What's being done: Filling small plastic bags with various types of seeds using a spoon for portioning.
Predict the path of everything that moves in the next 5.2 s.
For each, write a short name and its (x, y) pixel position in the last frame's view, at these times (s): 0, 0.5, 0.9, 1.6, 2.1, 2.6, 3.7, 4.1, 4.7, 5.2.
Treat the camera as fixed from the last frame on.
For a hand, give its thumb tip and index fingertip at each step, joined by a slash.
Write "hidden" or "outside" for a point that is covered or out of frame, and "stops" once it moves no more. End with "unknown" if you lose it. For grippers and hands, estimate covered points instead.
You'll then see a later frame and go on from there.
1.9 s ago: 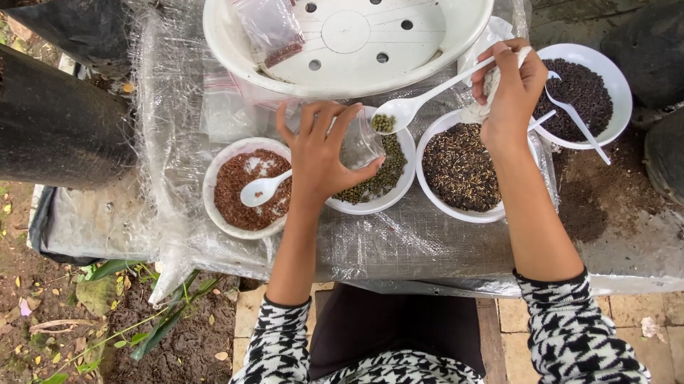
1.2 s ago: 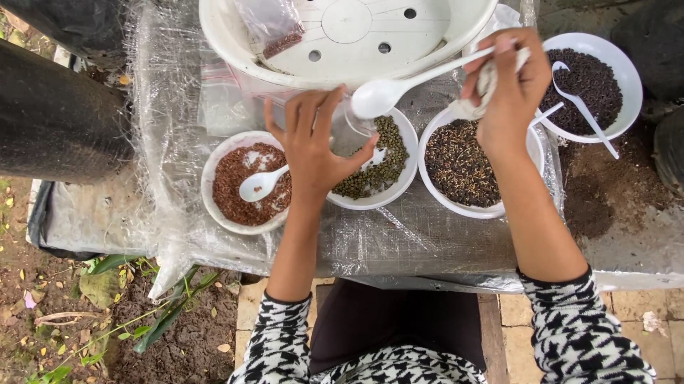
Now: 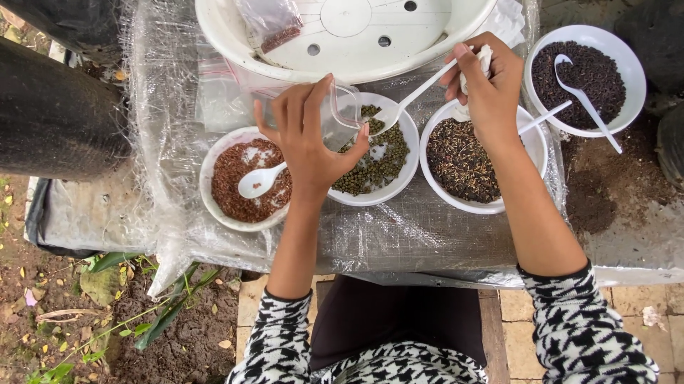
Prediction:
white plastic spoon: (411, 98) (415, 87) (440, 71) (406, 94) (426, 77) (395, 142) (392, 147) stops
small clear zip bag with green beans: (342, 115) (348, 118) (362, 128) (360, 127) (326, 112) (348, 132) (389, 78) (387, 79) (375, 79) (373, 97)
crumpled white tissue: (474, 73) (487, 74) (512, 69) (484, 85) (497, 79) (455, 81) (424, 112) (423, 114) (437, 106) (432, 110)
left hand: (367, 122)/(333, 83) (374, 127)/(341, 86) (387, 140)/(360, 95) (388, 139)/(357, 94) (349, 128)/(314, 80) (311, 105)/(322, 103) (379, 118)/(380, 116) (370, 119)/(365, 115) (378, 125)/(367, 97) (375, 124)/(373, 130)
right hand: (457, 43)/(451, 62) (486, 30)/(475, 43) (530, 14)/(511, 34) (478, 53)/(460, 63) (514, 22)/(495, 42) (431, 81)/(444, 75) (398, 118)/(389, 107) (392, 127)/(389, 120) (401, 108)/(405, 111) (395, 116)/(402, 115)

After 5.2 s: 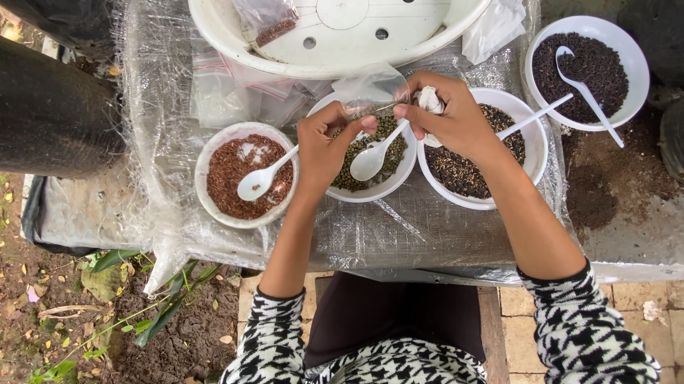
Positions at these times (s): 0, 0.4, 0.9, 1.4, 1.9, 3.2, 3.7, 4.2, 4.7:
white plastic spoon: (388, 141) (388, 141) (388, 141) (388, 141) (391, 136) (393, 110) (369, 121) (437, 63) (415, 83)
small clear zip bag with green beans: (370, 90) (375, 82) (367, 114) (351, 134) (316, 133) (326, 105) (314, 106) (352, 114) (358, 114)
crumpled white tissue: (430, 102) (421, 108) (420, 127) (414, 122) (445, 87) (462, 75) (435, 92) (532, 56) (517, 75)
left hand: (372, 117)/(370, 124) (375, 115)/(373, 116) (308, 130)/(367, 65) (320, 153)/(360, 86) (282, 124)/(317, 82) (360, 126)/(316, 69) (350, 124)/(301, 66) (386, 139)/(353, 81) (390, 136)/(361, 81)
right hand: (392, 109)/(399, 108) (390, 117)/(379, 101) (394, 140)/(377, 141) (390, 132)/(378, 133) (422, 91)/(435, 84) (437, 64)/(425, 73) (416, 87)/(401, 90) (536, 10)/(518, 20) (495, 46)/(475, 57)

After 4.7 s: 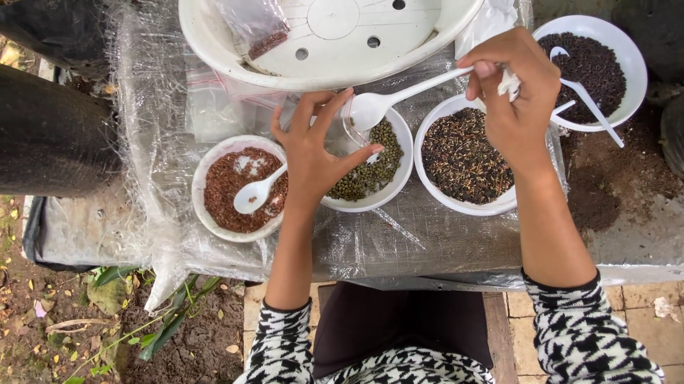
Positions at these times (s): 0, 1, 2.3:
white plastic spoon: (404, 95) (377, 135) (370, 137)
small clear zip bag with green beans: (351, 126) (351, 140) (400, 114)
crumpled white tissue: (507, 83) (415, 123) (441, 119)
left hand: (384, 147)/(351, 93) (302, 108)/(356, 95) (375, 141)/(368, 109)
right hand: (483, 56)/(464, 66) (384, 127)/(382, 117) (413, 101)/(401, 109)

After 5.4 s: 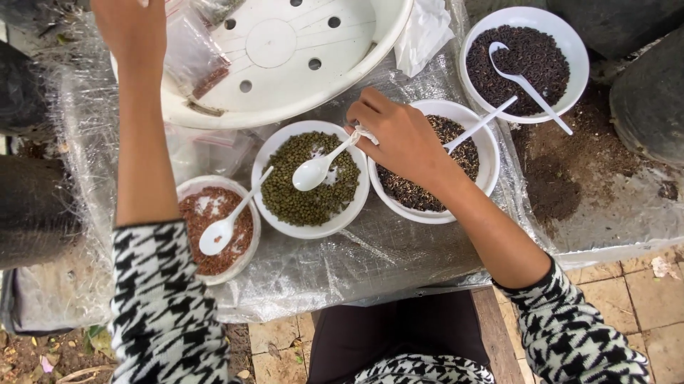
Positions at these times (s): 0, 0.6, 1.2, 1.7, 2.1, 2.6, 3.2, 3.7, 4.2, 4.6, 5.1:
small empty clear zip bag: hidden (167, 147) (136, 147) (287, 175) (313, 189) (313, 189) (317, 195) (305, 164) (312, 171) stops
crumpled white tissue: (366, 134) (364, 134) (362, 136) (362, 143) (378, 131) (351, 157) (351, 166) (363, 153) (353, 161) stops
right hand: (352, 130)/(355, 124) (357, 134)/(352, 131) (351, 136)/(349, 130) (333, 152)/(323, 146) (347, 142)/(341, 137) (342, 168)/(326, 138) (323, 194)/(296, 140) (328, 162)/(329, 162) (335, 163)/(331, 165) (336, 164)/(326, 167) (334, 162)/(322, 162)

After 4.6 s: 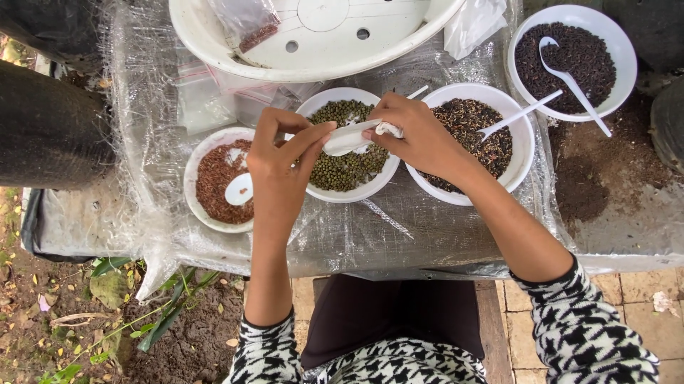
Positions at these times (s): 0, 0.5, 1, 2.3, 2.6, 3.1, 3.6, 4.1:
small empty clear zip bag: (352, 134) (356, 131) (352, 129) (344, 133) (348, 138) (346, 126) (341, 120) (341, 130)
left hand: (327, 130)/(330, 127) (322, 139)/(329, 130) (327, 133)/(326, 130) (320, 129)/(322, 134) (333, 139)/(312, 131) (333, 144)/(325, 144) (344, 142)/(334, 118) (332, 141)/(331, 130)
right hand: (373, 130)/(362, 132) (371, 128)/(358, 127) (373, 125)/(358, 125) (365, 143)/(371, 146) (365, 140)/(384, 143) (367, 132)/(373, 136) (372, 123)/(374, 127) (369, 122)/(367, 124)

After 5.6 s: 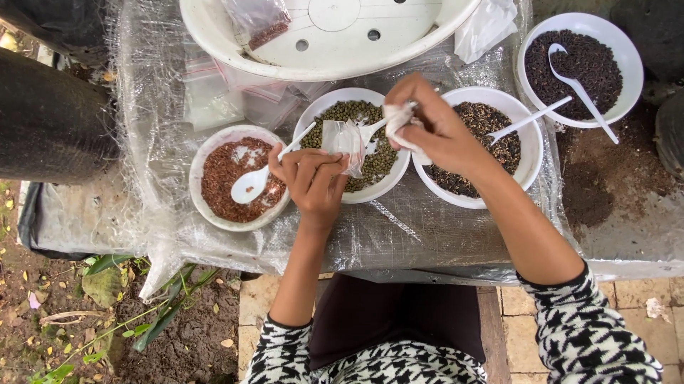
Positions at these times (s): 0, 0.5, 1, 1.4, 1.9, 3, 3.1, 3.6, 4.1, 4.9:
small empty clear zip bag: (342, 146) (363, 153) (360, 158) (359, 158) (352, 153) (344, 151) (346, 146) (350, 152) (349, 166) (349, 163)
crumpled white tissue: (404, 128) (395, 137) (388, 151) (386, 135) (380, 131) (360, 145) (359, 135) (363, 144) (365, 155) (425, 146)
left hand: (348, 152)/(343, 172) (385, 159)/(366, 138) (391, 168)/(358, 128) (384, 164)/(351, 132) (379, 157)/(344, 126) (369, 152)/(349, 129) (374, 157)/(333, 119) (366, 156)/(352, 127) (379, 183)/(338, 119) (390, 173)/(339, 131)
right hand: (401, 123)/(394, 106) (370, 139)/(370, 142) (371, 156)/(368, 149) (370, 143)/(371, 117) (376, 140)/(395, 123) (363, 165)/(357, 153) (368, 156)/(362, 145) (364, 171)/(354, 151) (375, 167)/(362, 160) (400, 150)/(413, 155)

